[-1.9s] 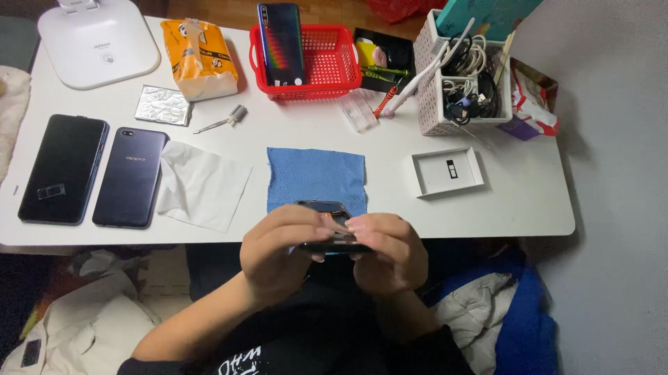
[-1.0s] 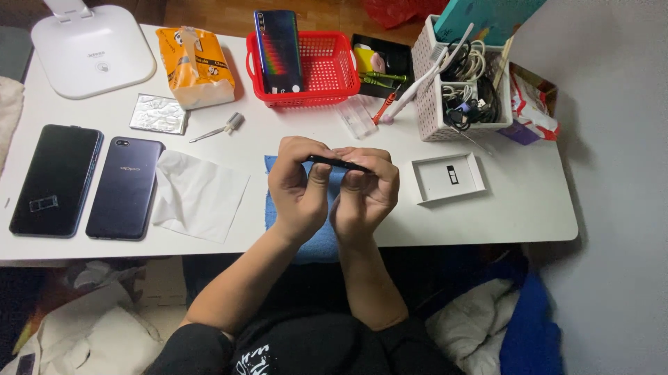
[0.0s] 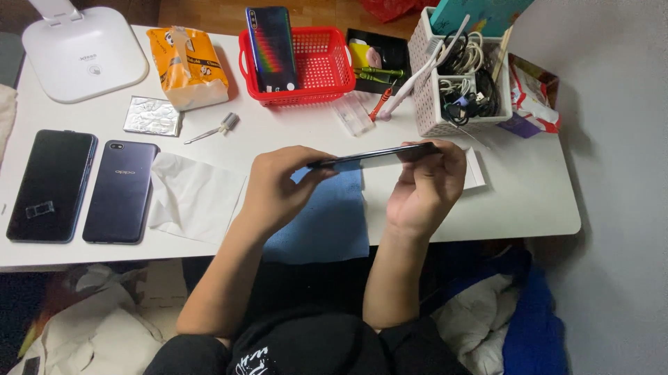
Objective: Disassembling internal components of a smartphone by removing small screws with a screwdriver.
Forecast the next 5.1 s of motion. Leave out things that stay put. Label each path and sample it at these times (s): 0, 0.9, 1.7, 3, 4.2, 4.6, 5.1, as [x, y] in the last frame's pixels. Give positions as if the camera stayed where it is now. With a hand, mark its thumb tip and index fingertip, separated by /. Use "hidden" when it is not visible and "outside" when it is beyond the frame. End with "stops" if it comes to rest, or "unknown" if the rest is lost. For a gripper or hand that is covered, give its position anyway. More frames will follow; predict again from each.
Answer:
opened black smartphone with orange flex cables: [374, 156] [341, 163] [340, 165] [357, 158] [345, 185] [329, 208] [319, 209]
blue cloth: [320, 214] [320, 214] [320, 214] [320, 214] [320, 214] [320, 214] [295, 200]
left hand: [330, 170]/[337, 156] [313, 163]/[313, 154] [320, 158]/[324, 151] [313, 153]/[311, 138] [375, 221]/[382, 225] [353, 250]/[350, 258] [321, 241]/[293, 193]
right hand: [437, 150]/[434, 149] [372, 157]/[377, 155] [336, 174]/[347, 144] [416, 162]/[410, 153] [353, 137]/[333, 124] [335, 173]/[330, 158] [342, 175]/[347, 166]

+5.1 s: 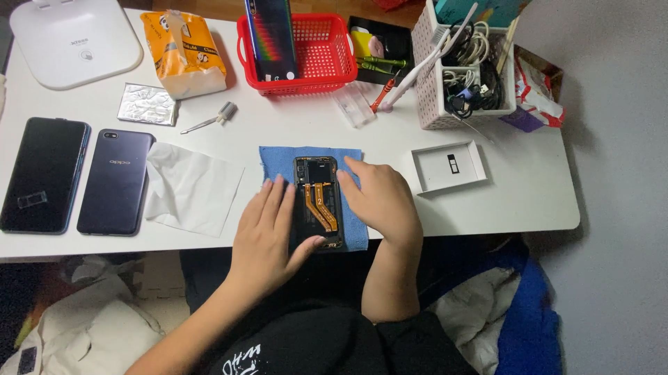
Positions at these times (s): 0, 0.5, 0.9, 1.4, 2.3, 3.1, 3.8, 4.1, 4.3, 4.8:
opened black smartphone with orange flex cables: [318, 204] [318, 185] [313, 181] stops
blue cloth: [295, 198] [296, 181] [291, 176] [278, 202] stops
clear plastic screw box: [353, 106] [353, 106] [353, 106] [360, 91] [319, 107] [318, 105] [321, 113] stops
left hand: [320, 236]/[292, 188] [320, 209]/[280, 167] [318, 205]/[276, 162] [315, 176]/[275, 147] [312, 123]/[318, 105] [309, 132]/[317, 112] [310, 136]/[314, 118] stops
right hand: [342, 170]/[348, 161] [317, 162]/[340, 148] [344, 146]/[347, 137] [349, 112]/[349, 110] [340, 117]/[336, 122] [331, 116]/[320, 111] [336, 103]/[342, 101] [370, 81]/[370, 80] [393, 71]/[404, 56] [393, 72]/[394, 70]

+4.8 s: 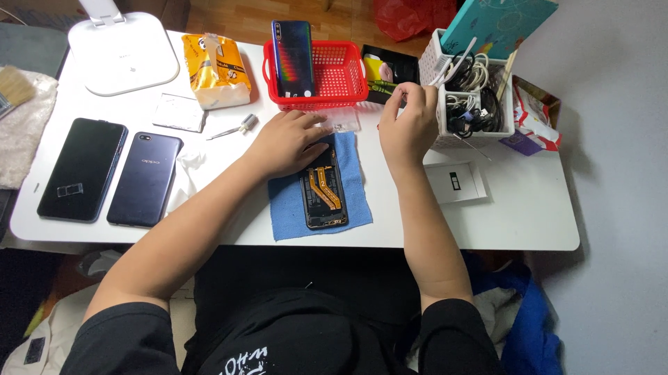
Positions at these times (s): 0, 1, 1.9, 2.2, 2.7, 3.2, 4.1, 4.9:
red precision screwdriver: hidden [381, 122] [356, 134] [350, 131] [346, 112] [345, 107] [345, 102] [345, 109]
left hand: [322, 147]/[329, 130] [321, 148]/[328, 130] [344, 166]/[340, 152] [339, 160]/[332, 152] [329, 139]/[323, 132] [327, 135]/[321, 129] [328, 134]/[319, 128] [326, 133]/[315, 130]
right hand: [400, 92]/[401, 91] [403, 89]/[397, 87] [379, 98]/[374, 96] [372, 95]/[367, 93] [348, 103]/[342, 101] [342, 109]/[337, 104] [334, 110]/[326, 111] [339, 110]/[334, 112]

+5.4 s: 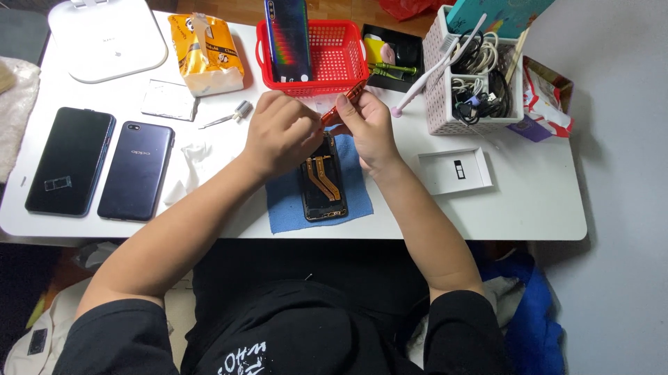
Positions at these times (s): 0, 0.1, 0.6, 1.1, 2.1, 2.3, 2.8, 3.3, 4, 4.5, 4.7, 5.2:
red precision screwdriver: [343, 102] [345, 104] [363, 96] [363, 88] [353, 94] [352, 97] [347, 98] [359, 92] [355, 100] stops
left hand: [321, 117]/[313, 126] [323, 119]/[316, 132] [324, 125]/[318, 134] [330, 139]/[336, 117] [308, 126]/[320, 105] [307, 127]/[321, 106] [307, 128]/[321, 105] [311, 128]/[323, 105] [317, 141]/[317, 117] stops
right hand: [337, 91]/[333, 95] [338, 90]/[336, 95] [367, 80]/[363, 85] [373, 86]/[357, 80] [358, 82]/[339, 96] [354, 83]/[338, 97] [347, 86]/[335, 103] [363, 77]/[345, 96] [357, 81]/[343, 107] stops

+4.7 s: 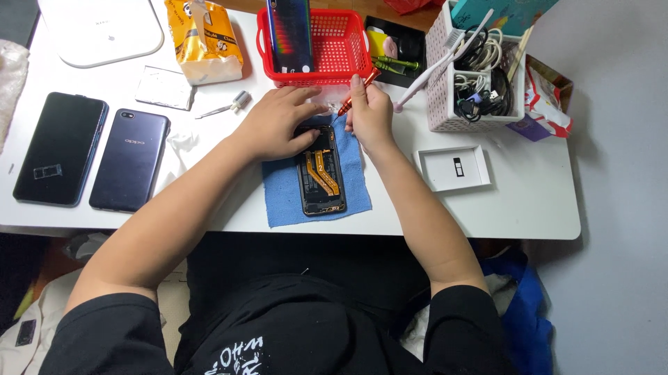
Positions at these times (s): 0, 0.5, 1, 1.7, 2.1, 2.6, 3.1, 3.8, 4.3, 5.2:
red precision screwdriver: [355, 95] [355, 94] [346, 96] stops
right hand: [358, 75]/[344, 100] [356, 76]/[344, 102] [323, 95]/[330, 100] [333, 101]/[339, 66] [334, 100]/[340, 64] [334, 101]/[341, 68] [329, 103]/[338, 66] [330, 98]/[331, 66] [336, 98]/[336, 64] [333, 94]/[340, 69]

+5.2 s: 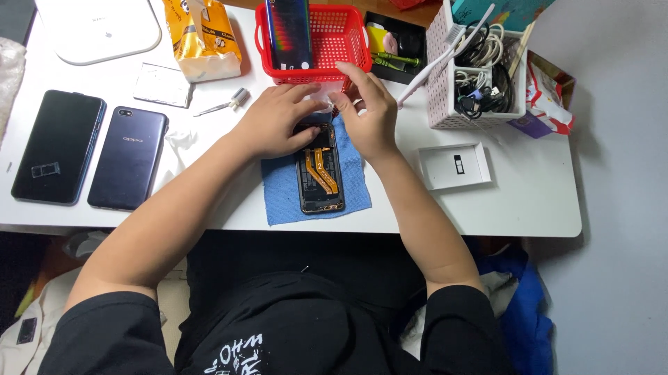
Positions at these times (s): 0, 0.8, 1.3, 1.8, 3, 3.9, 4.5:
red precision screwdriver: [341, 94] [345, 98] [345, 99] [344, 99] [359, 90] stops
right hand: [333, 90]/[339, 66] [329, 95]/[333, 64] [333, 97]/[338, 64] [335, 97]/[338, 58] [344, 84]/[356, 84] [342, 86]/[355, 89] [343, 84]/[356, 82]

